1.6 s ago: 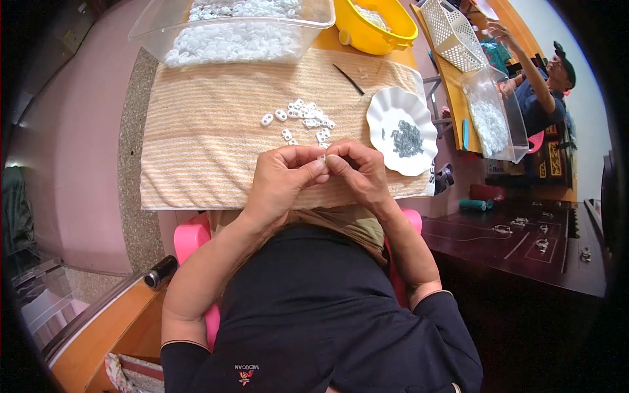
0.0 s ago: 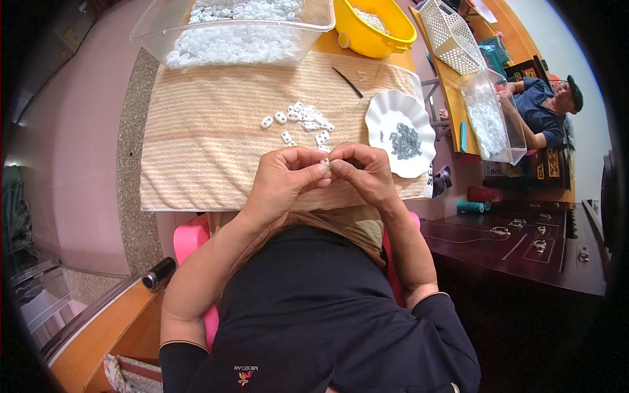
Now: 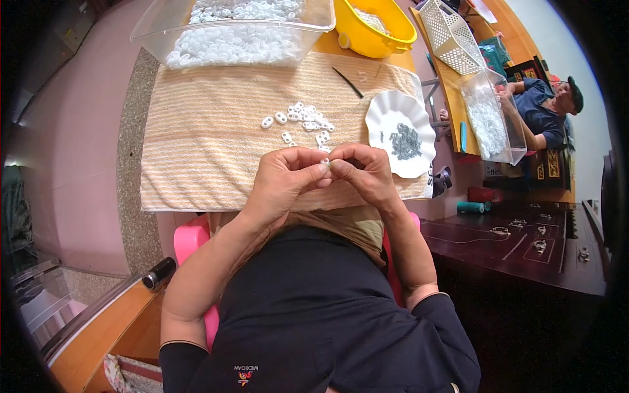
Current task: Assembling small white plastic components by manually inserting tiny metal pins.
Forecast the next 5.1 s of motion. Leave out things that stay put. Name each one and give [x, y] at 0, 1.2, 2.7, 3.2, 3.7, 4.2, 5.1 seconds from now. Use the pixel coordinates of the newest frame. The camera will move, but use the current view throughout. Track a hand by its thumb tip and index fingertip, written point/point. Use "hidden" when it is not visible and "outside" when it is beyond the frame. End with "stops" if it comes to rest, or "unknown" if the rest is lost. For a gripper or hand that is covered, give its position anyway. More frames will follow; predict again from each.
white plastic base piece: [325, 162] [268, 111] [300, 132] [300, 133] [303, 139] [307, 145] [308, 147]
white oval plastic cover: [281, 117] hidden [311, 138] [325, 137] [322, 138] stops
left hand: [323, 166]/[326, 158] [262, 118]/[262, 106] [291, 138]/[293, 128] [295, 139]/[294, 128] [301, 145]/[302, 134] [305, 148]/[309, 141] [305, 149]/[309, 143]
right hand: [333, 164]/[330, 162] [289, 121]/[286, 115] [315, 147]/[310, 132] [327, 137]/[319, 128] [324, 147]/[317, 129] [324, 151]/[316, 133] [325, 155]/[316, 137]

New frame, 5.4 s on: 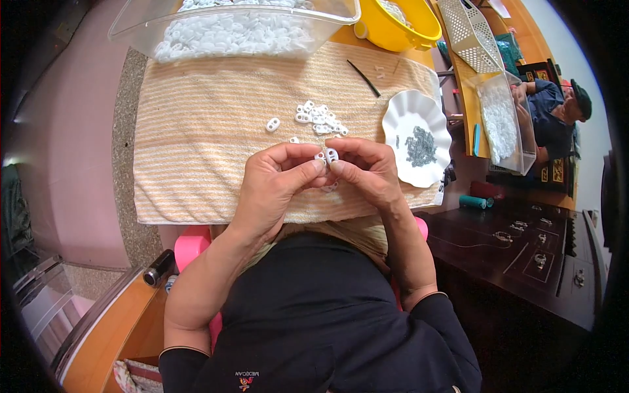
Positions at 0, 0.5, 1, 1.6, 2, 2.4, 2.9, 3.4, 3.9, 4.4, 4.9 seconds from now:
white plastic base piece: [320, 157] [322, 157] [326, 158] [331, 162] [334, 167] [335, 174] [352, 154] hidden hidden hidden hidden
white oval plastic cover: [331, 155] [329, 157] [332, 158] [335, 163] [337, 166] [336, 173] [354, 153] hidden hidden hidden hidden
left hand: [318, 162]/[322, 152] [319, 162]/[323, 153] [318, 160]/[321, 154] [323, 166]/[324, 159] [329, 170]/[325, 168] [331, 174]/[327, 174] [329, 164]/[328, 165] [326, 164]/[326, 164] [309, 148]/[308, 145] [297, 141]/[296, 139] [315, 149]/[315, 146]
right hand: [335, 166]/[326, 144] [333, 168]/[324, 147] [336, 169]/[326, 147] [338, 173]/[329, 151] [340, 181]/[328, 155] [339, 188]/[330, 164] [354, 159]/[353, 147] [444, 14]/[448, 6] [365, 98]/[364, 86] [343, 147]/[338, 137] [346, 146]/[341, 137]

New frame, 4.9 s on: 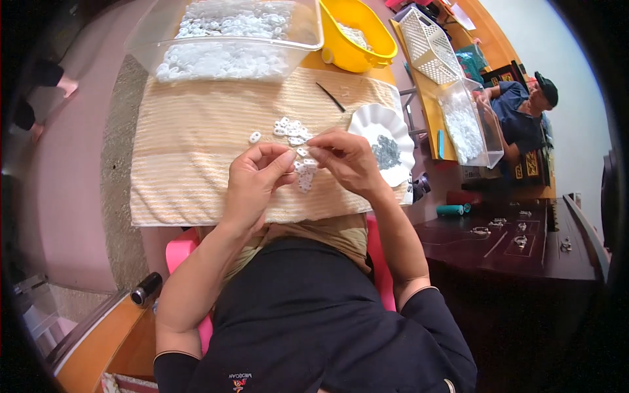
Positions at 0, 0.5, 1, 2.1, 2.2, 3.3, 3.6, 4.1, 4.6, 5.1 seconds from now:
white plastic base piece: hidden [304, 166] [312, 177] [310, 175] [309, 175] [310, 176] [310, 177] [316, 180] [322, 183] hidden
left hand: [289, 154]/[289, 152] [297, 165]/[298, 160] [310, 179]/[314, 175] stops
right hand: [315, 153]/[310, 145] [309, 169]/[304, 161] [328, 181]/[331, 171] [378, 156]/[377, 151] [378, 156]/[377, 151] [387, 150]/[385, 145] [382, 153]/[380, 149] [340, 183]/[335, 179] [332, 179]/[325, 178] [329, 179]/[322, 177]

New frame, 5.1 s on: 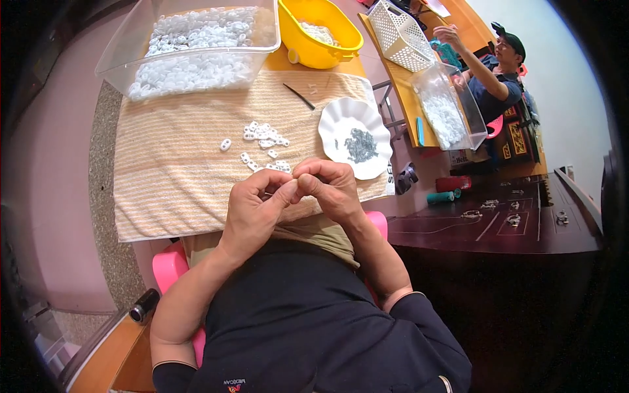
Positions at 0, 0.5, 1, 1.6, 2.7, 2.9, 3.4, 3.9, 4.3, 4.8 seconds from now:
left hand: [296, 184]/[296, 185] [292, 183]/[290, 185] [288, 185]/[285, 181] [289, 187]/[288, 180] [289, 185]/[284, 181] [290, 184]/[285, 182] [288, 182]/[283, 182] [284, 180]/[280, 184] [284, 179]/[279, 182] [281, 176]/[277, 182]

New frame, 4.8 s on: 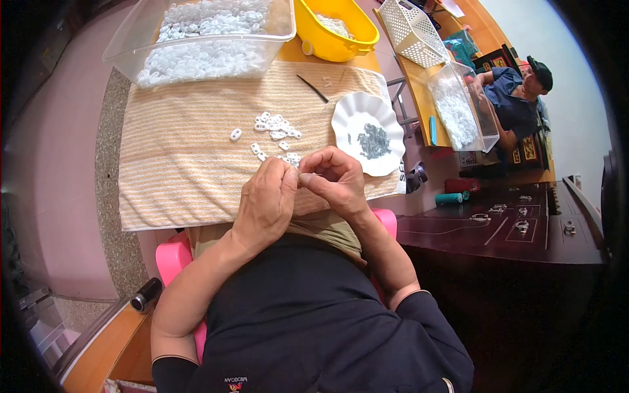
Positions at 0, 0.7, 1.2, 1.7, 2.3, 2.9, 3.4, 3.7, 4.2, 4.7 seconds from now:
left hand: [292, 168]/[287, 175] [288, 166]/[280, 176] [281, 159]/[275, 173] [287, 161]/[281, 170] [293, 165]/[295, 176] [294, 171]/[298, 161] [291, 172]/[295, 163] [292, 173]/[294, 165] [293, 175]/[293, 169] [294, 177]/[295, 173]
right hand: [304, 179]/[308, 167] [306, 179]/[310, 168] [330, 149]/[332, 146] [324, 127]/[324, 122] [303, 173]/[299, 165] [309, 164]/[305, 160] [304, 170]/[302, 165] [303, 173]/[301, 168] [305, 174]/[302, 173] [302, 174]/[301, 176]

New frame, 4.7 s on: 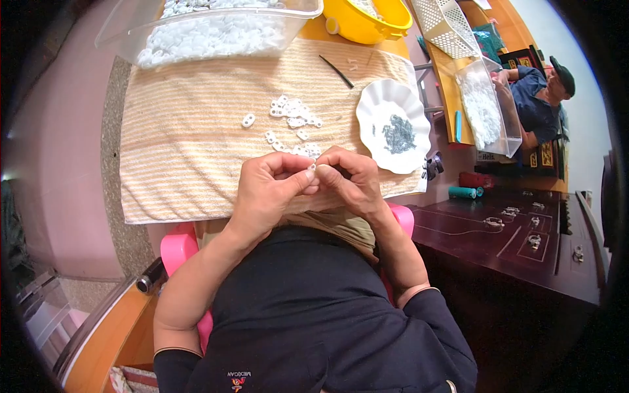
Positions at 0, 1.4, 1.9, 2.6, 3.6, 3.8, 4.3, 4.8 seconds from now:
white plastic base piece: [312, 168] [315, 167] [314, 168] [312, 163] [315, 170] [316, 168] [318, 165] [326, 179]
right hand: [321, 168]/[319, 170] [324, 164]/[319, 166] [321, 166]/[320, 167] [324, 166]/[317, 158] [326, 169]/[323, 169] [326, 168]/[323, 169] [332, 160]/[326, 158] [298, 124]/[297, 114]

